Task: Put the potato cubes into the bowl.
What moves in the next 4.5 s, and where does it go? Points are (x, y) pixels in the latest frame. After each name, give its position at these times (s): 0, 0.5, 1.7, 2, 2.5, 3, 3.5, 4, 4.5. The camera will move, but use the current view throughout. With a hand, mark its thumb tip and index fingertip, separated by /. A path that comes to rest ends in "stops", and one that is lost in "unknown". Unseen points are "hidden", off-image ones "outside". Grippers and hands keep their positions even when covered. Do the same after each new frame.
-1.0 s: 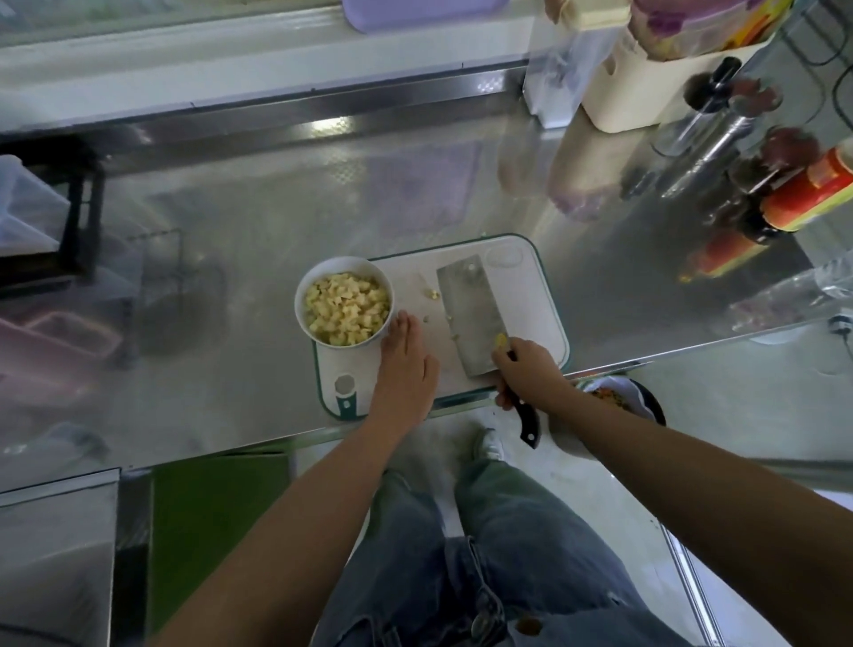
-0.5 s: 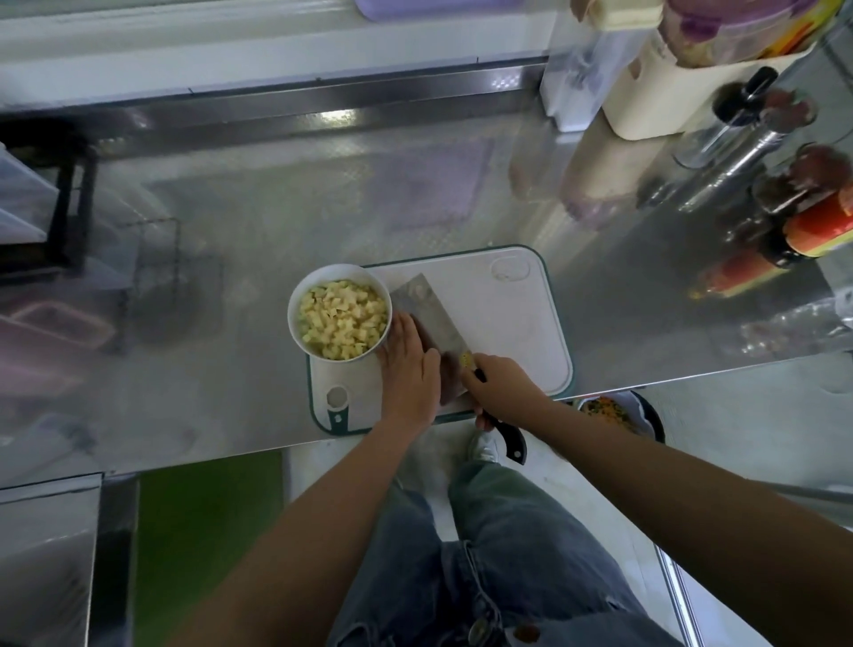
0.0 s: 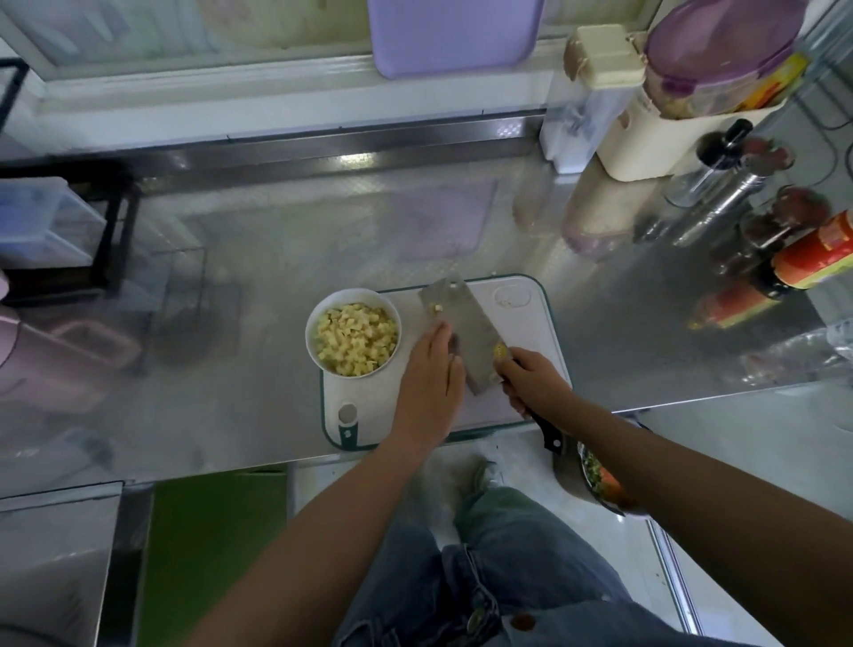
cleaver with black handle: (478, 347) (379, 376) (286, 384) (339, 373) (357, 372) (331, 379) (525, 304) (598, 282) (569, 264)
white bowl of potato cubes: (353, 334) (353, 334) (353, 334) (353, 334) (321, 329) (263, 357) stops
left hand: (450, 352)/(445, 321) (351, 340)/(359, 313) (341, 351)/(352, 319) (310, 344)/(302, 338) (292, 346)/(309, 361) (238, 384)/(203, 386) (424, 358)/(429, 325) (451, 339)/(440, 311) (454, 341)/(433, 308)
right hand: (494, 349)/(504, 377) (448, 339)/(453, 364) (421, 333)/(421, 349) (446, 335)/(439, 356) (449, 358)/(441, 375) (412, 365)/(417, 372) (543, 336)/(552, 307) (587, 314)/(599, 296) (486, 268)/(501, 270)

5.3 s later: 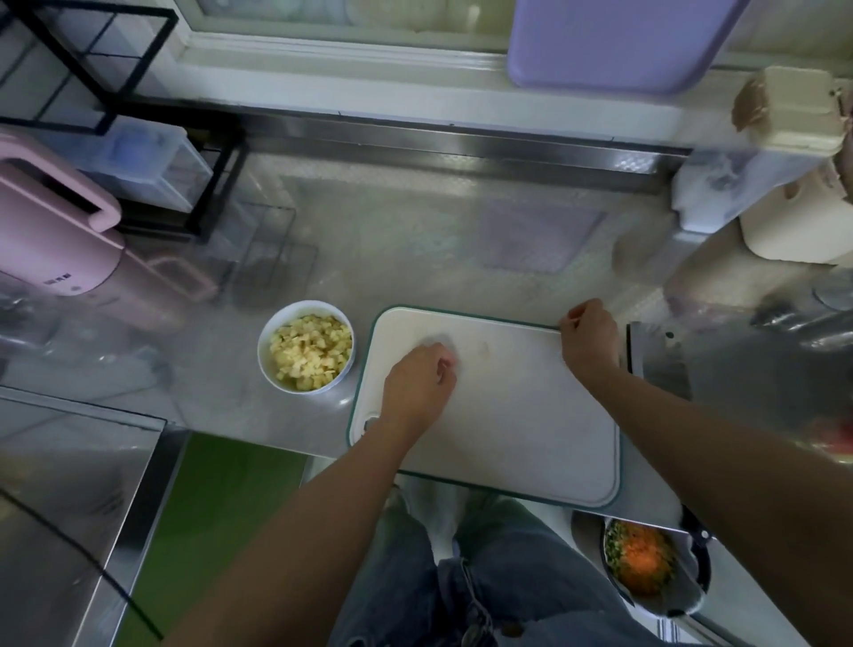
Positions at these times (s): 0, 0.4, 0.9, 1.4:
left hand: (451, 366)/(451, 365) (449, 393)/(437, 374) stops
right hand: (569, 317)/(575, 317) (559, 325)/(567, 323) (553, 330)/(563, 328) (548, 321)/(555, 325)

